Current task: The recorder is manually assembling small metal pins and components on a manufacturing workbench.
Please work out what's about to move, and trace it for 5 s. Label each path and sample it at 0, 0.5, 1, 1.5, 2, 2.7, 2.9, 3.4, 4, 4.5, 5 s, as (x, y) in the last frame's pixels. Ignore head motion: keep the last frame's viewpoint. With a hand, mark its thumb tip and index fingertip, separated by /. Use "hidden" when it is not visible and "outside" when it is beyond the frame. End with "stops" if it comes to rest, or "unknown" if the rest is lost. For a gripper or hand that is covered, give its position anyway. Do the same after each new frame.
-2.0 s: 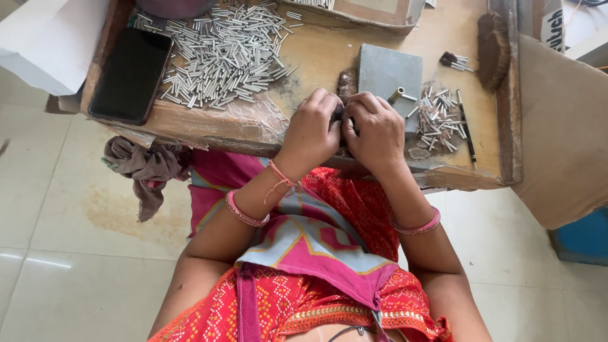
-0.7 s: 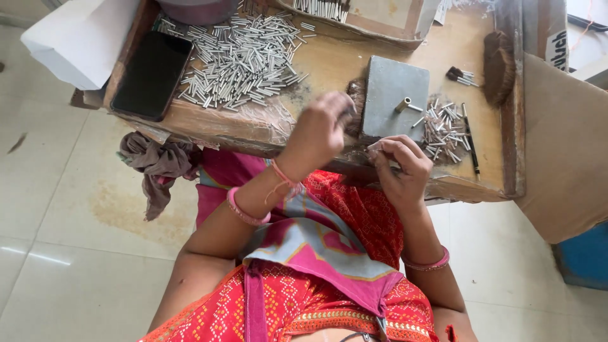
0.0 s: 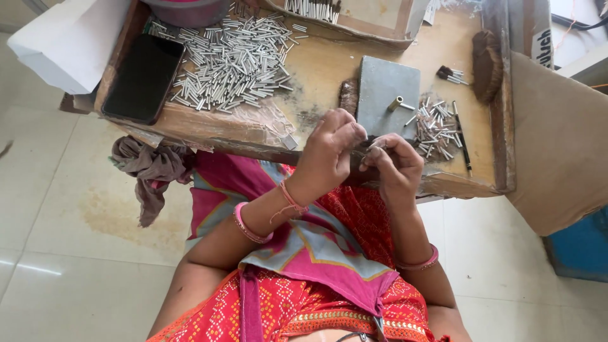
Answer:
small silver metal tube: hidden hidden (379, 160) (382, 158) (388, 150) (396, 158) (395, 156) (396, 154) (387, 148) hidden hidden
left hand: (347, 143)/(359, 132) (368, 166)/(376, 148) (369, 166)/(370, 161) (376, 162)/(366, 156) (379, 156)/(370, 149) (387, 156)/(381, 158) (392, 157)/(381, 153) (390, 152)/(380, 153) (376, 154)/(367, 140) (337, 140)/(335, 105) (330, 129)/(340, 111)
right hand: (372, 150)/(374, 147) (387, 155)/(383, 153) (395, 168)/(394, 162) (396, 163)/(395, 156) (397, 160)/(404, 141) (403, 159)/(411, 149) (402, 161)/(409, 150) (402, 157)/(406, 145) (407, 145)/(408, 141) (367, 139)/(367, 135) (348, 129)/(349, 119)

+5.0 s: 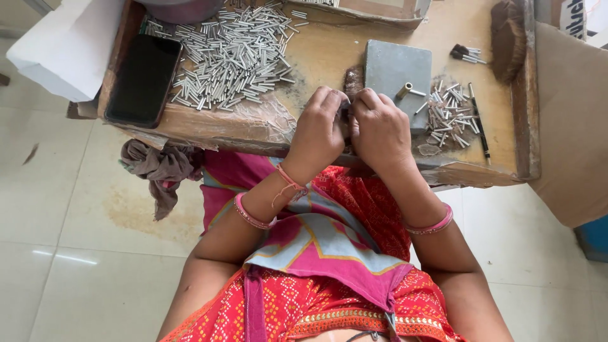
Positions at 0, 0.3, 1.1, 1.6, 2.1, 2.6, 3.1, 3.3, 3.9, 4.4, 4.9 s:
small silver metal tube: hidden hidden hidden hidden hidden hidden (384, 145) (386, 148) (391, 159) (392, 165) (391, 165)
left hand: (335, 120)/(345, 99) (346, 117)/(347, 105) (334, 131)/(335, 94) (361, 163)/(375, 149) (367, 160)/(365, 161) (283, 82)/(291, 72) (376, 149)/(383, 142) (375, 158)/(388, 147) (382, 165)/(386, 160) (385, 167)/(378, 161) (382, 164)/(376, 159)
right hand: (355, 118)/(355, 108) (355, 118)/(356, 110) (353, 165)/(353, 157) (378, 159)/(375, 151) (373, 170)/(380, 160) (374, 151)/(377, 145) (396, 145)/(390, 144) (395, 152)/(390, 151) (406, 167)/(403, 160) (406, 169)/(406, 162) (397, 169)/(406, 153)

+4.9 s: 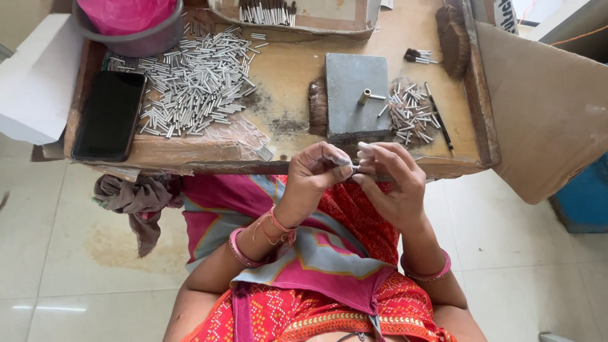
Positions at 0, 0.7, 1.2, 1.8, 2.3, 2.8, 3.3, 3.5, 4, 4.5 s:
small silver metal tube: (355, 167) (361, 175) (363, 177) (360, 146) hidden hidden hidden hidden hidden hidden
left hand: (348, 168)/(342, 164) (355, 176)/(350, 172) (359, 177)/(353, 178) (359, 147)/(353, 150) (320, 97)/(314, 76) (306, 70)/(320, 68) (314, 98)/(308, 95) (305, 125)/(306, 109) (315, 126)/(311, 111) (332, 150)/(332, 146)
right hand: (360, 171)/(365, 155) (368, 174)/(372, 166) (367, 179)/(371, 172) (363, 151)/(366, 143) (406, 115)/(412, 108) (315, 132)/(315, 123) (320, 124)/(318, 115) (319, 123)/(319, 116) (341, 127)/(342, 122) (340, 164)/(343, 150)

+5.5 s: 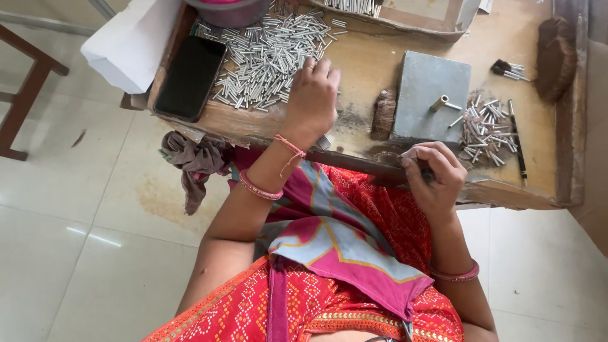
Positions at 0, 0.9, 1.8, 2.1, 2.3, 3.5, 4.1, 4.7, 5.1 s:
small silver metal tube: hidden hidden (421, 170) (419, 169) (421, 168) (434, 178) (433, 183) (429, 191) (430, 195)
left hand: (328, 93)/(332, 84) (405, 168)/(417, 152) (414, 171)/(406, 164) (412, 171)/(404, 165) (413, 173)/(405, 167) (426, 177)/(419, 175) (425, 179)/(419, 175) (424, 187)/(415, 182) (424, 191)/(414, 187)
right hand: (407, 157)/(410, 152) (427, 162)/(422, 158) (437, 175)/(437, 168) (431, 176)/(438, 172) (428, 177)/(435, 168) (437, 178)/(450, 177) (436, 183)/(447, 182) (432, 190)/(441, 190) (431, 194)/(444, 194)

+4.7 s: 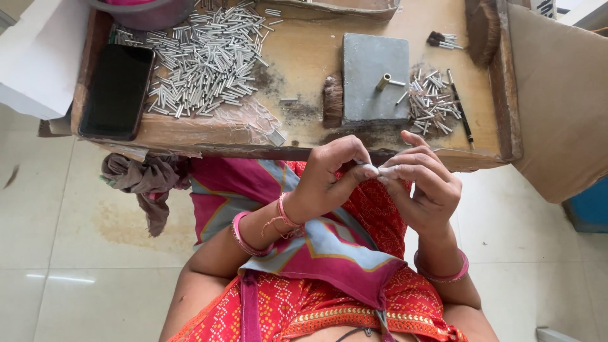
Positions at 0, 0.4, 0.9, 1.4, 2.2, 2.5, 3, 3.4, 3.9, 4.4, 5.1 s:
small silver metal tube: (378, 173) (379, 177) (378, 186) hidden hidden hidden hidden hidden hidden hidden hidden
left hand: (373, 170)/(364, 167) (374, 174)/(364, 171) (371, 182)/(359, 177) (355, 156)/(365, 129) (319, 102)/(326, 86) (322, 117)/(326, 97) (327, 117)/(328, 100) (348, 144)/(351, 141) (349, 141)/(347, 138) (291, 107)/(298, 99) (360, 151)/(369, 135)
right hand: (381, 171)/(388, 170) (380, 176)/(392, 174) (382, 186)/(391, 181) (388, 145)/(389, 140) (335, 115)/(333, 103) (336, 114)/(336, 107) (357, 114)/(358, 110) (363, 156)/(358, 152) (359, 142)/(360, 136) (360, 139)/(361, 133) (381, 142)/(376, 140)

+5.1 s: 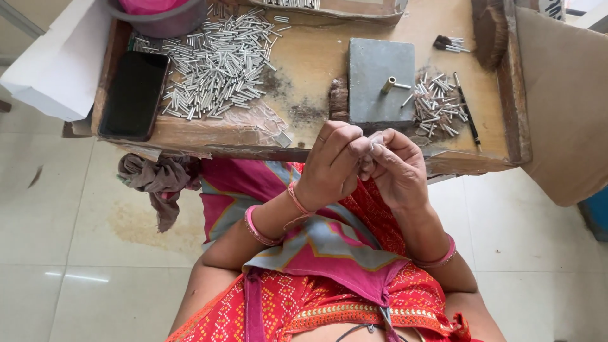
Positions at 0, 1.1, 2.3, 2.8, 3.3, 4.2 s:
small silver metal tube: hidden (375, 158) (384, 169) (381, 173) (377, 175) (382, 113)
left hand: (362, 154)/(371, 138) (369, 162)/(358, 156) (380, 169)/(376, 167) (381, 173)/(372, 171) (384, 176)/(372, 170) (349, 121)/(332, 88)
right hand: (383, 146)/(379, 144) (385, 163)/(388, 157) (391, 168)/(398, 160) (390, 173)/(398, 165) (388, 177)/(396, 167) (389, 112)/(390, 113)

